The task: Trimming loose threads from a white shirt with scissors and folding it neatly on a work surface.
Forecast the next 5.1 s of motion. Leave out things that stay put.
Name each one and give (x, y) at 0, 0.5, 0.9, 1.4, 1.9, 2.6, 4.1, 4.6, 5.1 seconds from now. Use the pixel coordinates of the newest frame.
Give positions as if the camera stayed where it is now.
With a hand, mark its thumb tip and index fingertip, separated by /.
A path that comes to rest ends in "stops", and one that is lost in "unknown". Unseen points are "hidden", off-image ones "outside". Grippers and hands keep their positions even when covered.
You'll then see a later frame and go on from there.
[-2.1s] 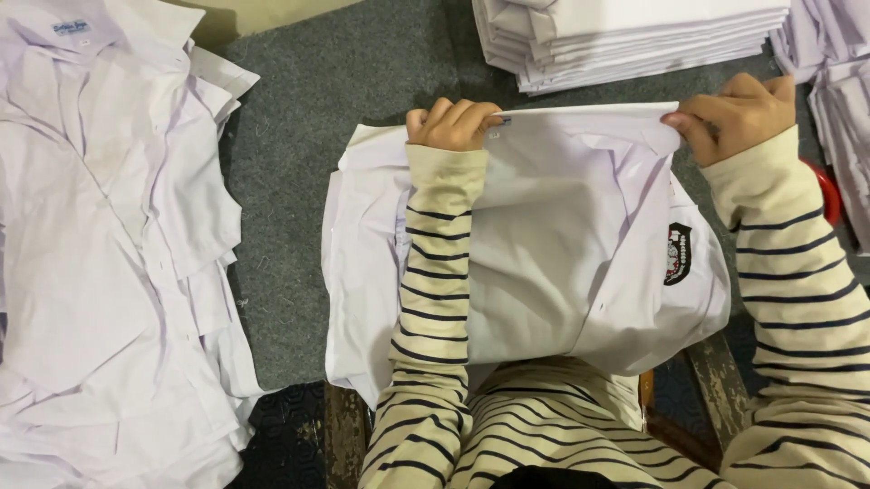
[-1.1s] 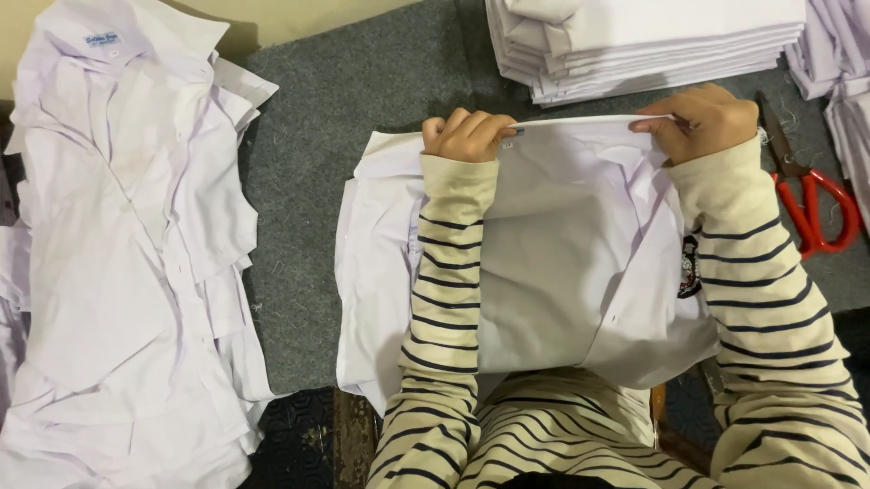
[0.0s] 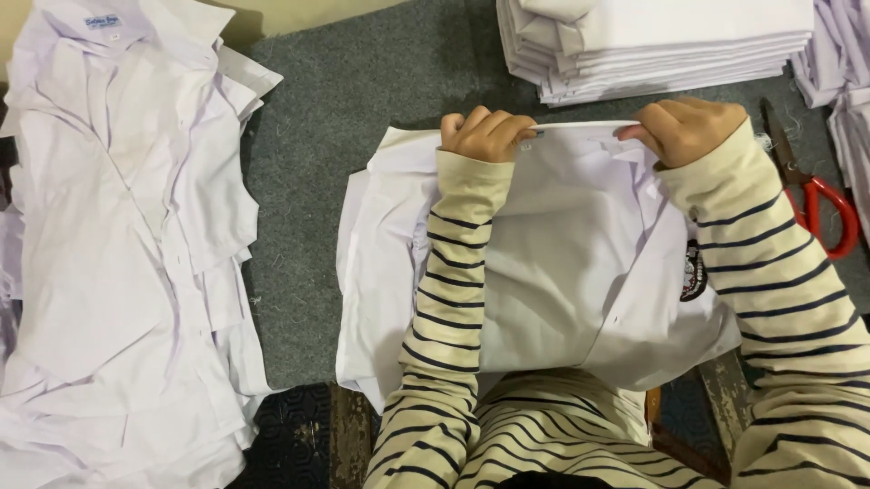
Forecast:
left hand: (531, 121)/(526, 136) (529, 120)/(526, 131) (538, 133)/(526, 130) (498, 150)/(489, 141) (410, 177)/(399, 177) (381, 184)/(378, 183) (556, 150)/(557, 147) (524, 136)/(528, 120) (502, 123)/(511, 110)
right hand: (618, 129)/(663, 137) (594, 119)/(627, 93) (532, 129)/(546, 129) (541, 129)/(554, 127) (558, 113)/(558, 128) (542, 134)/(553, 129) (575, 105)/(572, 117) (588, 110)/(579, 98) (688, 302)/(673, 316)

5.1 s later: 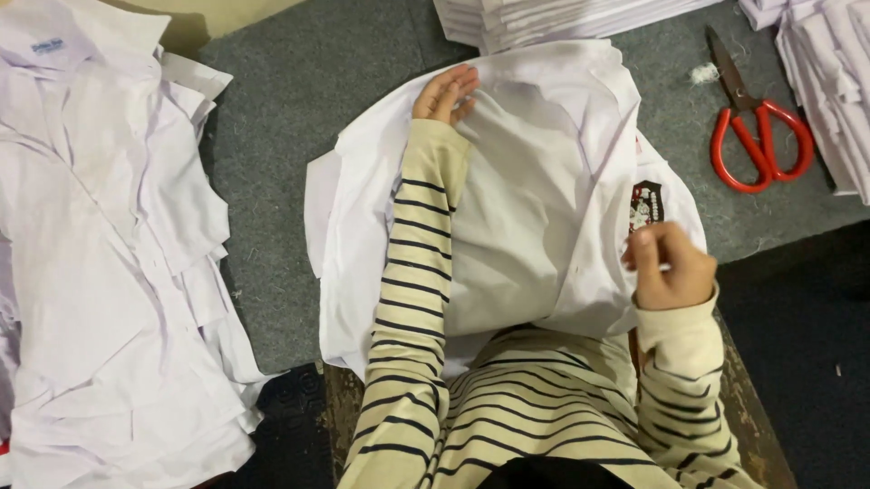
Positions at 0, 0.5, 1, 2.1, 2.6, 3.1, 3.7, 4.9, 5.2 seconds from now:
left hand: (456, 82)/(464, 68) (452, 83)/(462, 66) (458, 83)/(465, 69) (463, 78)/(481, 73) (490, 104)/(485, 69) (478, 90)/(466, 65) (479, 87)/(462, 71) (484, 84)/(481, 68) (493, 92)/(486, 57)
right hand: (643, 230)/(635, 248) (570, 283)/(585, 298) (615, 380)/(643, 395) (545, 157)/(550, 112) (508, 212)/(497, 197) (596, 156)/(577, 127) (680, 75)/(699, 69) (751, 65)/(736, 74) (797, 51)/(786, 54)

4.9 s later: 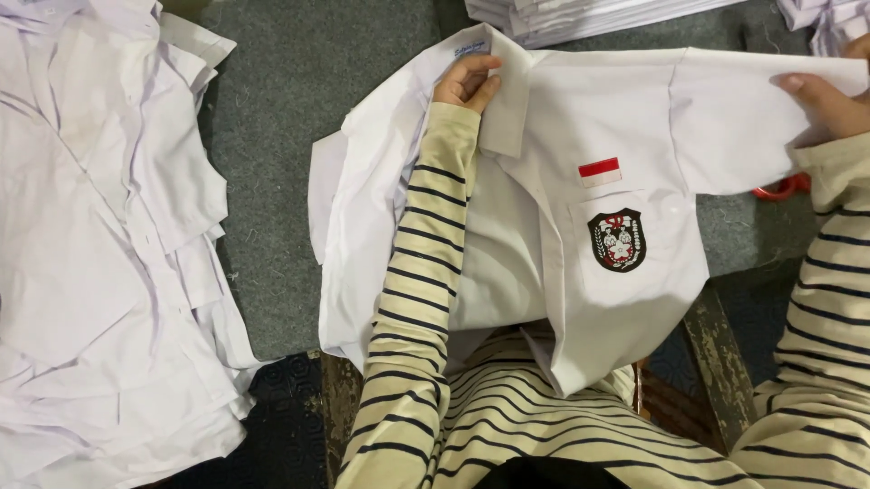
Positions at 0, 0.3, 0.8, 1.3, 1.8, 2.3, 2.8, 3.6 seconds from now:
left hand: (498, 79)/(497, 61) (507, 88)/(503, 50) (510, 96)/(511, 56) (519, 98)/(520, 57) (516, 94)/(520, 58) (538, 50)/(524, 61) (522, 51)/(509, 47) (517, 60)/(492, 51)
right hand: (773, 76)/(755, 84) (819, 64)/(806, 66) (708, 59)/(734, 31) (555, 60)/(561, 52) (553, 60)/(567, 59) (551, 63)/(552, 63) (559, 53)/(557, 59) (547, 51)/(566, 59)

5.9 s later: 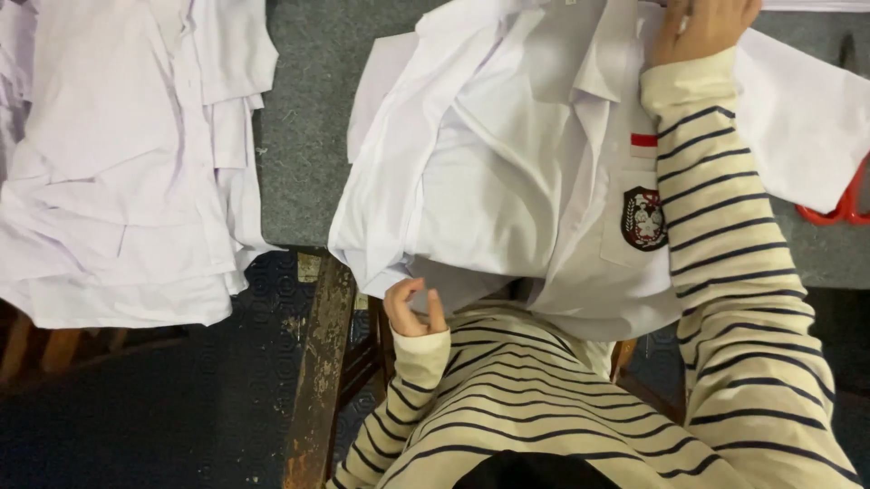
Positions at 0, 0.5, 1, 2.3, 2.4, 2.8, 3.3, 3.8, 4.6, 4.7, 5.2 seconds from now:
white shirt with badge: (544, 170) (536, 177) (539, 179) (573, 173) (574, 173) (573, 168) (564, 162) (568, 167) (578, 170) (570, 169) (570, 166)
left hand: (431, 292)/(424, 282) (396, 297)/(368, 299) (453, 333)/(427, 348) (387, 168)/(386, 148) (359, 116)/(355, 101) (390, 62)/(375, 66) (336, 65)/(307, 62) (326, 75)/(293, 58) outside outside (521, 13)/(518, 4)
right hand: outside (430, 68)/(399, 42) (468, 27)/(484, 40) outside (536, 12)/(557, 7) (522, 34)/(546, 30) outside (555, 5)/outside (549, 7)/outside (547, 8)/outside outside

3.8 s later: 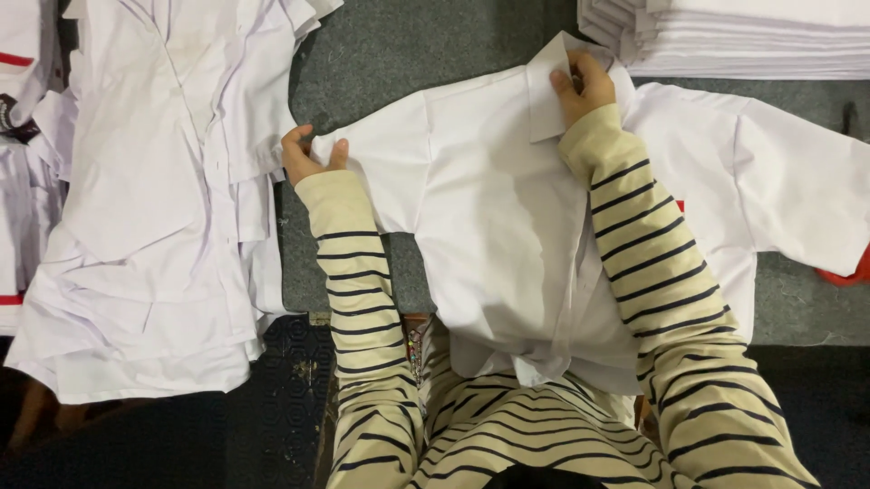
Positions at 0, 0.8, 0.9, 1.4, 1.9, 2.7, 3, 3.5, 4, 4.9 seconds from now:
left hand: (341, 144)/(310, 131) (497, 76)/(493, 61) (513, 66)/(515, 62) (525, 81)/(522, 72) (522, 78)/(526, 69) (524, 73)/(527, 72) (521, 71)/(524, 73) (522, 70)/(525, 71) (515, 70)/(522, 66) (515, 55)/(526, 56)
right hand: (558, 73)/(559, 62) (552, 76)/(553, 55) (550, 77)/(553, 52) (544, 57)/(547, 61) (558, 58)/(557, 55) (557, 61)/(560, 55) (555, 62)/(558, 57) (555, 61)/(558, 54) (562, 56)/(560, 41) (642, 50)/(631, 43)

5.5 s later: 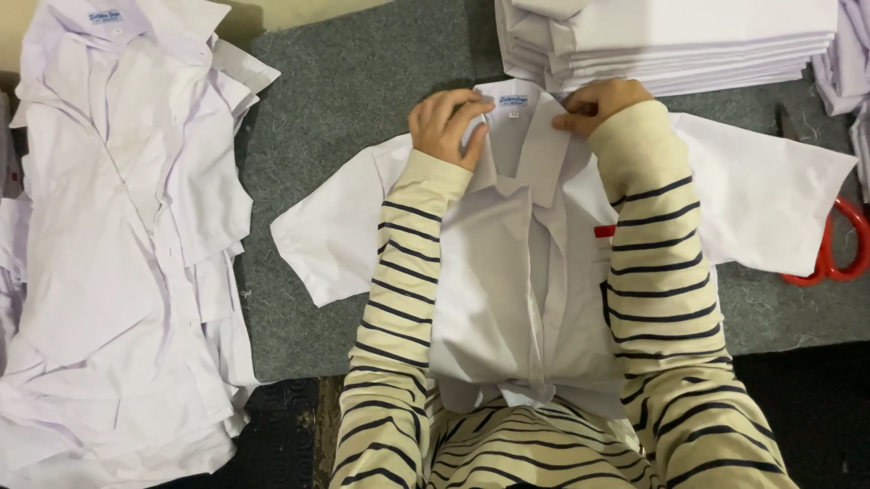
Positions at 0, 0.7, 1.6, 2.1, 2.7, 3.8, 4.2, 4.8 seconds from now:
left hand: (490, 125)/(492, 109) (537, 129)/(529, 111) (548, 123)/(535, 104) (540, 120)/(534, 108) (542, 121)/(534, 109) (542, 118)/(529, 102) (545, 120)/(531, 103) (534, 116)/(535, 97)
right hand: (558, 121)/(567, 115) (560, 135)/(570, 119) (568, 136)/(576, 123) (584, 126)/(582, 113) (574, 125)/(580, 114) (567, 120)/(568, 109) (573, 125)/(572, 112) (578, 111)/(596, 106)

